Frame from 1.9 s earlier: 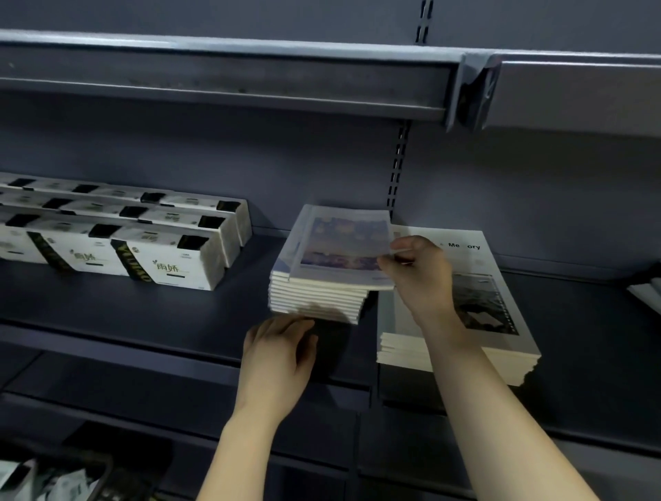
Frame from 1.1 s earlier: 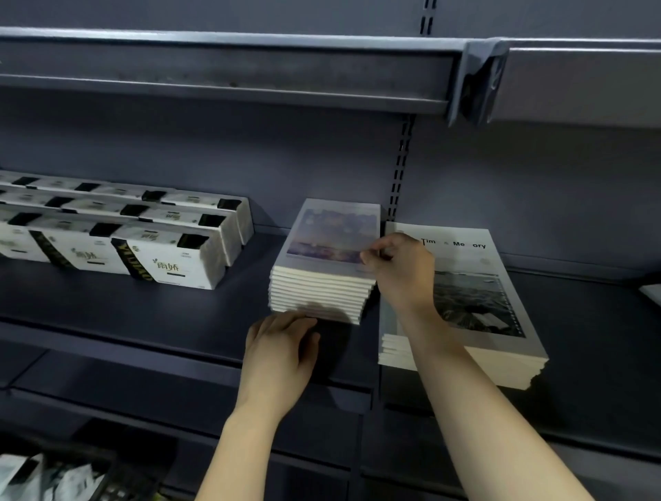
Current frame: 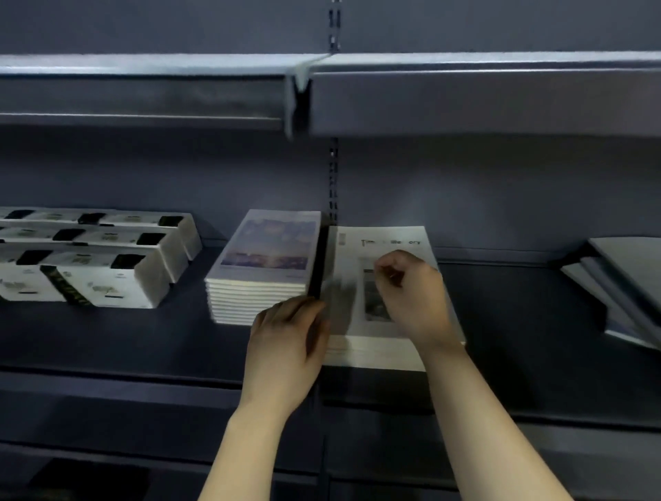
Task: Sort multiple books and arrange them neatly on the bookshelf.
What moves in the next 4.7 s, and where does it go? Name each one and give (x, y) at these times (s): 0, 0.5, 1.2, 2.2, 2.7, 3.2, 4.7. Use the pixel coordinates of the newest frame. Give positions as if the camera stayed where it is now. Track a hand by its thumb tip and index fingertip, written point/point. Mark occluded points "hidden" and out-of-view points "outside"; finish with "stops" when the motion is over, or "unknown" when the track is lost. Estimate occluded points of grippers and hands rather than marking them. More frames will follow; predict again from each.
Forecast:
large Time & Memory book with beige spine: (637, 265) (637, 265) (637, 265) (660, 292) outside (630, 269) (398, 281)
left hand: (325, 323)/(328, 306) (534, 331)/(513, 310) outside outside outside outside (395, 373)/(381, 366)
right hand: (375, 272)/(372, 267) (571, 303)/(563, 293) outside outside outside outside (451, 282)/(444, 280)

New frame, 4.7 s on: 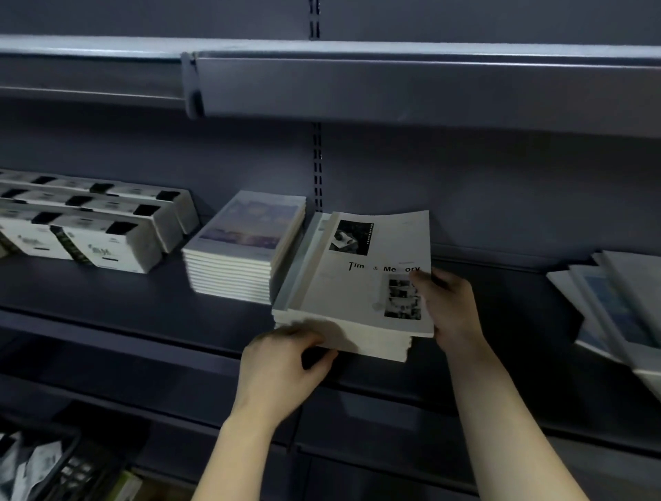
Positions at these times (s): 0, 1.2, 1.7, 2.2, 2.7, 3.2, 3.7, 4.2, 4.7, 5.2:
large Time & Memory book with beige spine: (367, 270) (352, 265) stops
small book with starry sky cover: (639, 284) (639, 284) (639, 284) (639, 284) (646, 300) (648, 290) (562, 263) (537, 259) (429, 241) (315, 236)
left hand: (334, 351)/(327, 345) (347, 361)/(341, 365) (509, 367)/(497, 364) (619, 384)/(604, 378) outside/(659, 386) outside outside outside (396, 303)/(388, 306) (225, 305)/(225, 311)
right hand: (413, 274)/(406, 271) (410, 271)/(406, 279) (555, 320)/(546, 304) outside outside outside outside (660, 301)/(652, 285) (490, 254)/(494, 254) (333, 235)/(324, 235)

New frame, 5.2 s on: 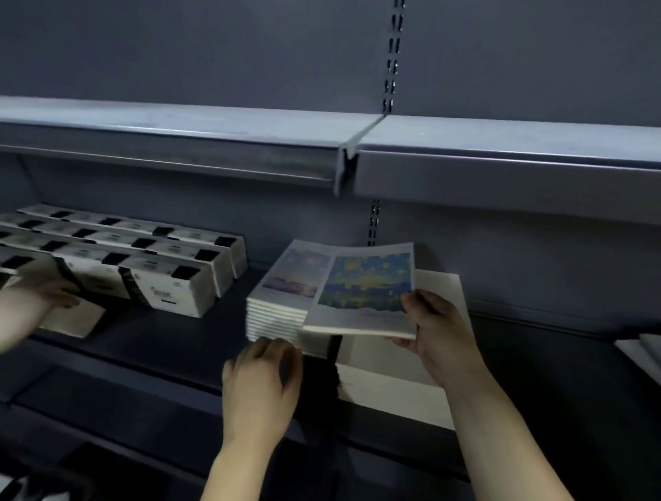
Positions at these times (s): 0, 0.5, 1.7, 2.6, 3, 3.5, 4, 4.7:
small book with starry sky cover: (367, 288) (331, 284) (316, 273) (306, 264) stops
left hand: (292, 360)/(293, 367) (270, 363)/(269, 364) (274, 366)/(276, 365) (419, 351)/(415, 335) (626, 423)/(617, 393) outside outside outside
right hand: (403, 293)/(396, 293) (353, 295)/(347, 298) (335, 284)/(333, 283) (450, 313)/(439, 309) (643, 370)/(627, 360) outside outside outside

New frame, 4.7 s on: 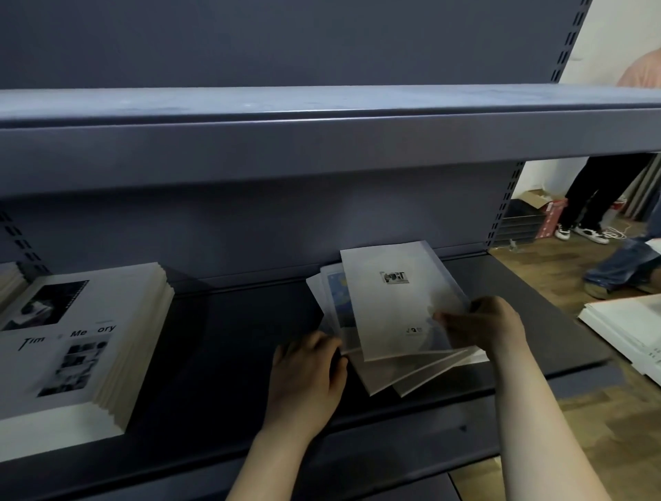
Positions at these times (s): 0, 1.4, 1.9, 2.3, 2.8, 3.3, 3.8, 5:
large Time & Memory book with blue-gray spine: (404, 296) (240, 291) (157, 299) (72, 337) (57, 337) (54, 333) (42, 337) (29, 350)
left hand: (346, 351)/(346, 339) (224, 331)/(225, 308) (135, 413)/(155, 381) (28, 478)/(61, 439) outside outside outside (280, 381)/(286, 353)
right hand: (425, 312)/(453, 331) (284, 323)/(278, 316) (196, 300)/(186, 294) (113, 330)/(105, 325) (95, 328)/(103, 316) (97, 325)/(112, 316) (94, 325)/(110, 322) (364, 323)/(371, 326)

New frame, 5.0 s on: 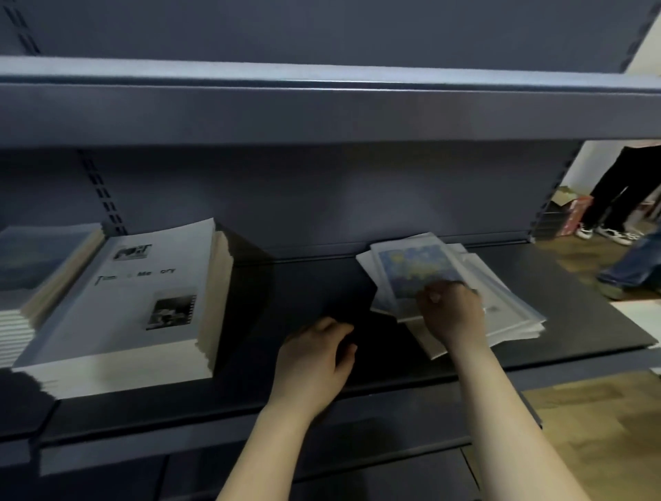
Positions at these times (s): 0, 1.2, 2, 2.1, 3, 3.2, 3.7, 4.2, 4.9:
small book with starry sky cover: (418, 274) (331, 255) (107, 255) (96, 260) (43, 265) (39, 263) (41, 261) (26, 259) (26, 259)
left hand: (357, 338)/(358, 315) (304, 287)/(304, 278) outside outside outside outside outside outside (154, 320)/(167, 307)
right hand: (424, 295)/(428, 299) (379, 273)/(377, 273) (99, 258)/(93, 261) (79, 261)/(86, 263) (9, 283)/(34, 276) (9, 282)/(35, 269) (18, 282)/(28, 257) (12, 273)/(30, 271) (263, 273)/(262, 266)

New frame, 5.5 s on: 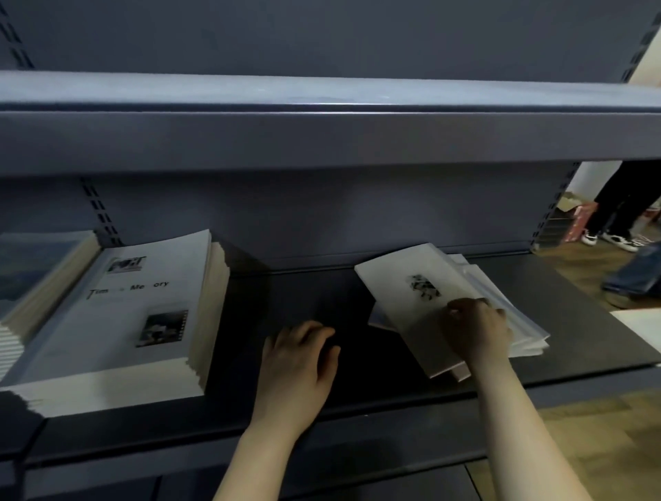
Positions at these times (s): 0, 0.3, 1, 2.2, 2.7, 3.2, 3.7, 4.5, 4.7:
large Time & Memory book with vertical title: (432, 303) (434, 305) (418, 290) (229, 261) (147, 285) (112, 302) (116, 303) (65, 316) (68, 314)
left hand: (334, 348)/(332, 336) (358, 350)/(355, 336) (409, 348)/(375, 296) (236, 324)/(241, 301) (8, 404)/(33, 377) outside outside outside (18, 375)/(52, 341)
right hand: (450, 311)/(449, 305) (455, 317)/(493, 316) (443, 297)/(435, 282) (301, 275)/(300, 262) (215, 272)/(210, 262) (180, 280)/(182, 279) (187, 288)/(192, 284) (191, 286)/(200, 307) (228, 293)/(229, 319)

